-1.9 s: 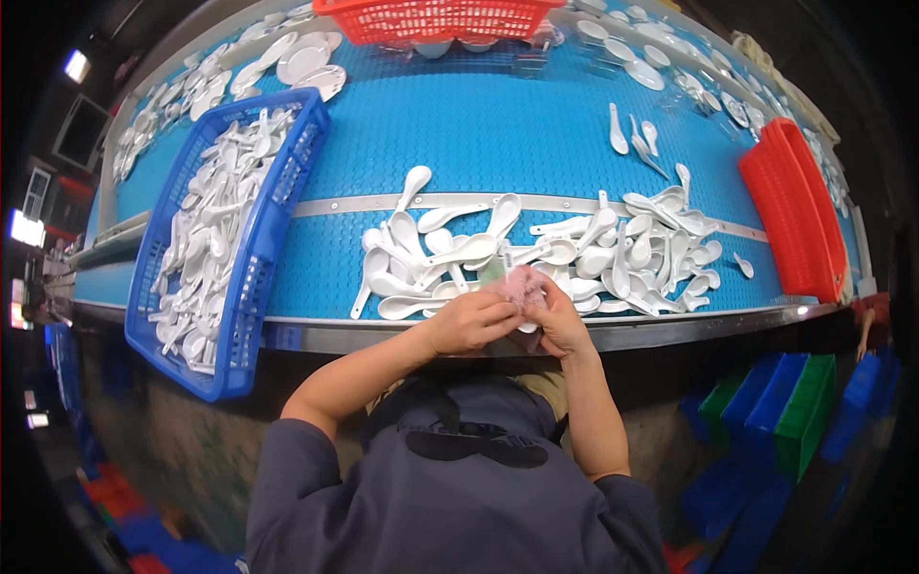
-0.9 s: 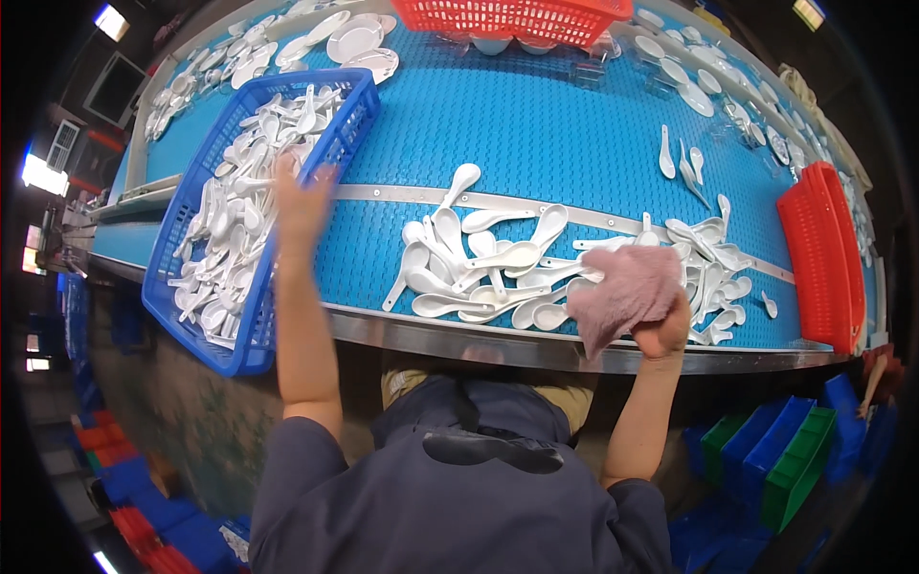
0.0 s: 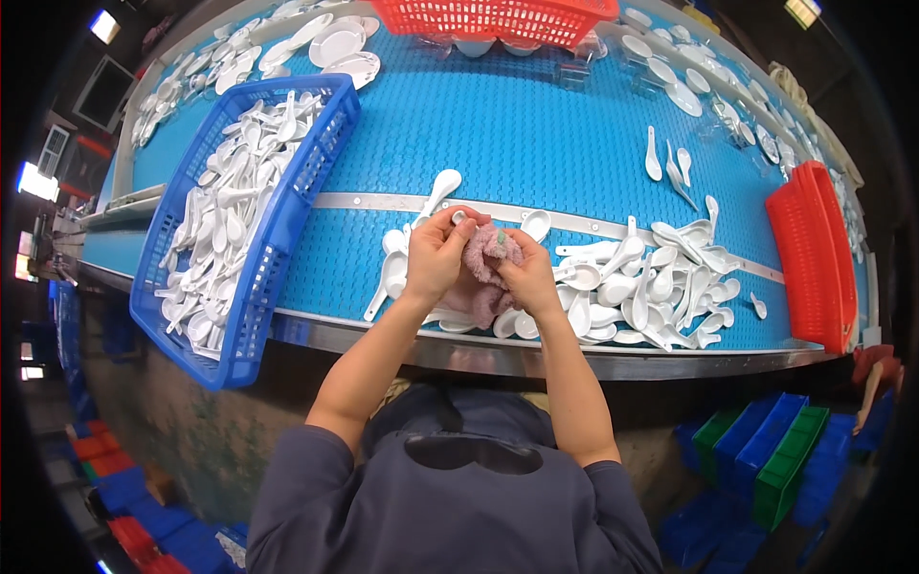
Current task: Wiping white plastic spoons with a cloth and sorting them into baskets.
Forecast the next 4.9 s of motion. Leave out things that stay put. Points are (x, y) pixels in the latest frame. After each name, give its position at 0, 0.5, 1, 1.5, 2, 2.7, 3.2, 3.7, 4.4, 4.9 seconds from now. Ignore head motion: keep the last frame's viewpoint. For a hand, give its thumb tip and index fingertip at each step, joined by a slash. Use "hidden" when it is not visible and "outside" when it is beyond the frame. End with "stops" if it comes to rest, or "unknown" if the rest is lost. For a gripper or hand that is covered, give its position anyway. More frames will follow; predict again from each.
pink and green cloth: (487, 267) (539, 294) (578, 307) (583, 316) (583, 312) (580, 312) (581, 313) (487, 253) (482, 256) (613, 185)
white plastic spoon: (468, 227) (329, 186) hidden hidden hidden hidden hidden hidden hidden hidden
white plastic spoon: (439, 191) (439, 191) (437, 184) (413, 169) hidden hidden hidden hidden hidden hidden
pair of white plastic spoons: hidden hidden hidden hidden hidden (469, 251) (445, 244) hidden hidden (463, 255)
left hand: (471, 221)/(480, 218) (282, 180)/(285, 171) (440, 196)/(428, 186) (407, 183)/(411, 186) (336, 189)/(323, 172) (480, 278)/(458, 243) (448, 263)/(452, 241) (486, 295)/(494, 275) (471, 292)/(471, 272) (459, 290)/(458, 253)
right hand: (493, 255)/(489, 233) (570, 297)/(563, 275) (604, 306)/(599, 284) (604, 317)/(601, 302) (607, 315)/(602, 292) (602, 316)/(597, 292) (607, 316)/(598, 292) (493, 286)/(489, 257) (481, 259)/(489, 224) (639, 192)/(621, 178)

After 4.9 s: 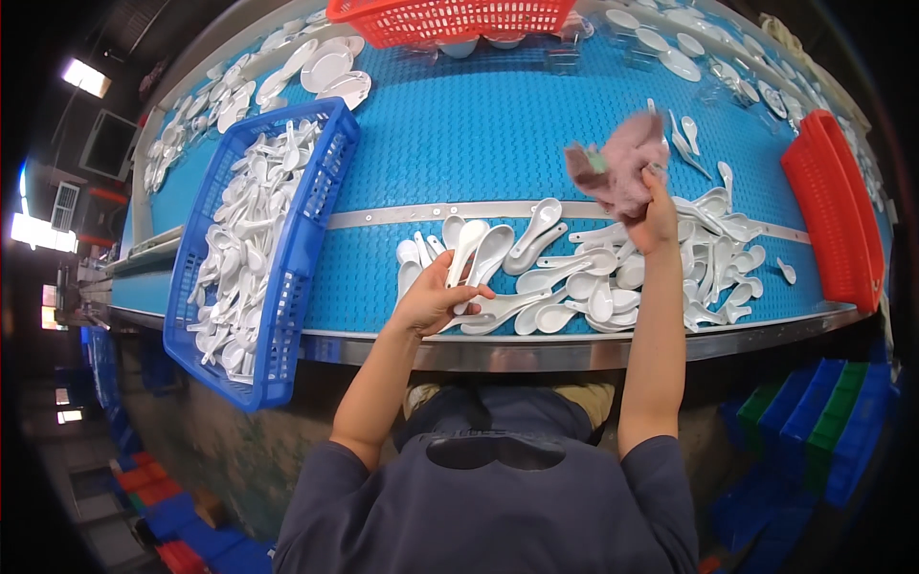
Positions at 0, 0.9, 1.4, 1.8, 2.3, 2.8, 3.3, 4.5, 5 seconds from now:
pink and green cloth: (620, 165) (608, 227) (595, 258) (491, 260) (493, 314) (500, 288) (536, 292) (481, 285) (484, 269)
white plastic spoon: (406, 281) (406, 281) (427, 233) (477, 259) (323, 231) (407, 261) (444, 242) (443, 234) (459, 293)
white plastic spoon: hidden hidden hidden hidden hidden hidden (458, 259) (471, 235) (444, 254)
left hand: (476, 290)/(472, 254) (353, 242)/(323, 221) (442, 245)/(421, 217) (473, 250)/(483, 240) (300, 231)/(319, 214) (365, 195)/(392, 203) (433, 262)/(433, 240) (465, 233)/(466, 248) (472, 269)/(484, 274)
right hand: (648, 169)/(628, 157) (603, 240)/(614, 214) (600, 273)/(611, 243) (479, 297)/(493, 246) (498, 325)/(497, 298) (513, 294)/(514, 269) (555, 294)/(557, 275) (484, 290)/(477, 258) (486, 256)/(478, 232)

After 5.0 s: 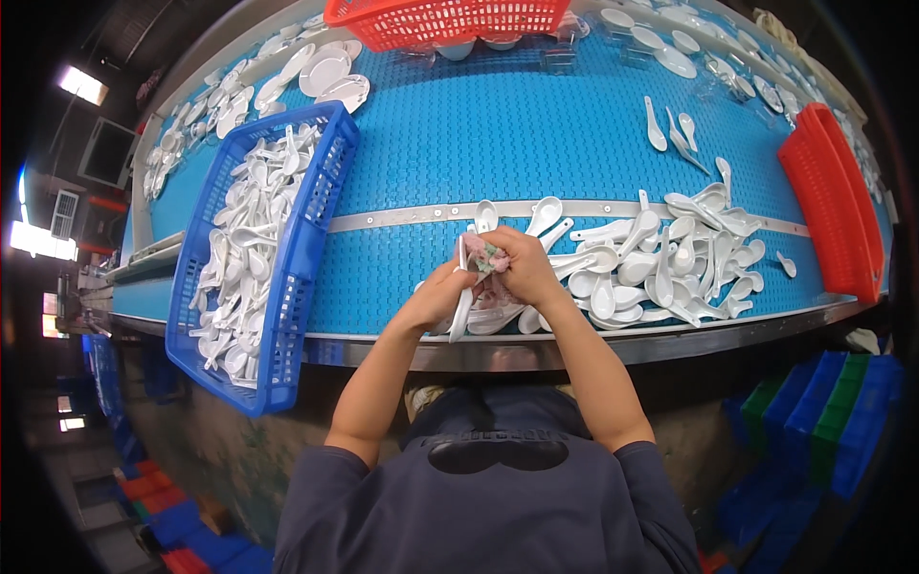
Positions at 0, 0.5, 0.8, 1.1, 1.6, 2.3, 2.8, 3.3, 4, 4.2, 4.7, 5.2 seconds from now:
pink and green cloth: (487, 270) (555, 222) (432, 267) (520, 271) (593, 277) (458, 287) (526, 290) (451, 304) (544, 306) (545, 307) (542, 310) (443, 305)
white plastic spoon: (462, 294) (377, 267) (381, 262) (197, 236) hidden hidden hidden hidden hidden hidden hidden hidden
white plastic spoon: (446, 255) (415, 277) (299, 259) (212, 246) hidden hidden hidden hidden hidden hidden hidden hidden
pair of white plastic spoons: hidden (451, 309) (451, 309) (451, 309) (462, 309) (406, 267) (379, 319) (317, 331) hidden hidden hidden hidden
pair of white plastic spoons: hidden (479, 238) (479, 238) (479, 238) (479, 238) (479, 238) (479, 238) (479, 238) (465, 267) (420, 282) (400, 302) (395, 285)
left hand: (475, 270)/(487, 274) (370, 242)/(392, 219) (371, 237)/(388, 209) (178, 234)/(185, 230) (462, 314)/(462, 292) (414, 252)/(433, 254) (355, 259)/(371, 293) (271, 267)/(308, 254) (470, 254)/(453, 227) (432, 261)/(432, 247) (339, 255)/(370, 232) (373, 254)/(391, 228)
right hand: (488, 256)/(479, 233) (542, 227)/(530, 200) (424, 309)/(411, 270) (549, 281)/(538, 250) (616, 280)/(618, 261) (451, 287)/(451, 262) (556, 267)/(525, 246) (471, 330)/(452, 322) (572, 338)/(571, 318) (573, 339)/(571, 316) (561, 339)/(554, 315) (457, 280)/(444, 264)

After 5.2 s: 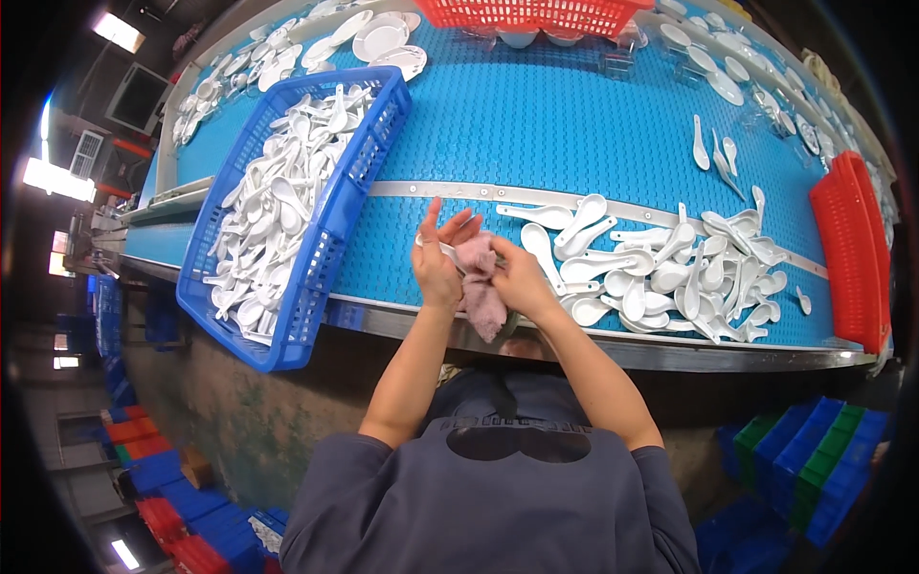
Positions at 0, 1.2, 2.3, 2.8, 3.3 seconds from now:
pink and green cloth: (480, 284) (608, 291) (613, 300) (609, 300) (473, 230)
white plastic spoon: hidden hidden (263, 195) (231, 159) (416, 213)
left hand: (420, 222)/(439, 200) (215, 204)/(194, 207) (253, 188)/(253, 186) (207, 169)/(207, 171) (408, 213)/(406, 216)
right hand: (497, 261)/(487, 243) (624, 281)/(625, 262) (620, 315)/(624, 302) (624, 301)/(619, 281) (452, 239)/(439, 216)

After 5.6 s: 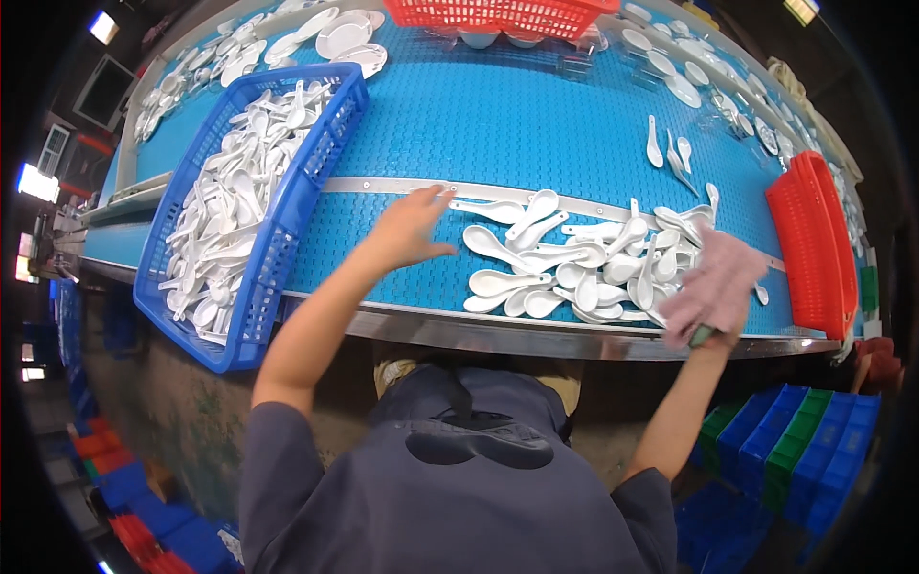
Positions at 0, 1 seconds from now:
pink and green cloth: (714, 287) (536, 258)
left hand: (448, 252)/(449, 193) (509, 273)/(511, 268)
right hand: (743, 278)/(715, 253) (532, 236)/(541, 216)

